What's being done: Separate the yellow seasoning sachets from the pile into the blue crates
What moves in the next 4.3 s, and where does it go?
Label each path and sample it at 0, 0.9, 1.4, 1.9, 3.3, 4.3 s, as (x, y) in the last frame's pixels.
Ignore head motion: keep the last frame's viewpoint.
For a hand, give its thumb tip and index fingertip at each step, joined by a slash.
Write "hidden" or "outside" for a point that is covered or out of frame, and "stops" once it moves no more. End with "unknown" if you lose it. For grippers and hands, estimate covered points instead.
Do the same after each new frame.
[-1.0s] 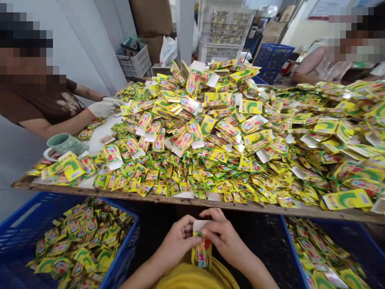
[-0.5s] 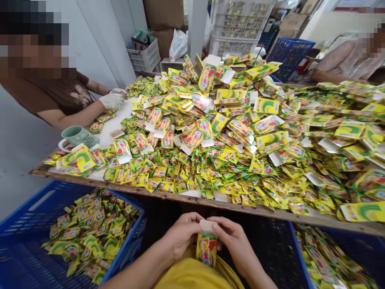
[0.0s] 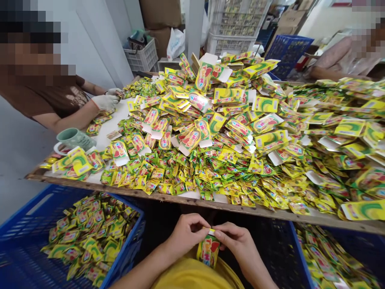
yellow seasoning carton: (208, 249) (174, 230) hidden hidden hidden hidden
yellow seasoning carton: (190, 140) (190, 140) (190, 140) (190, 139) (199, 242) (198, 250)
left hand: (210, 229)/(212, 231) (174, 219)/(176, 211) (121, 186)/(115, 180) (191, 150)/(186, 134) (205, 235)/(204, 224) (210, 245)/(209, 232)
right hand: (214, 232)/(211, 231) (210, 157)/(215, 157) (214, 170)/(205, 170) (218, 186)/(213, 185) (205, 223)/(201, 218) (195, 215)/(199, 224)

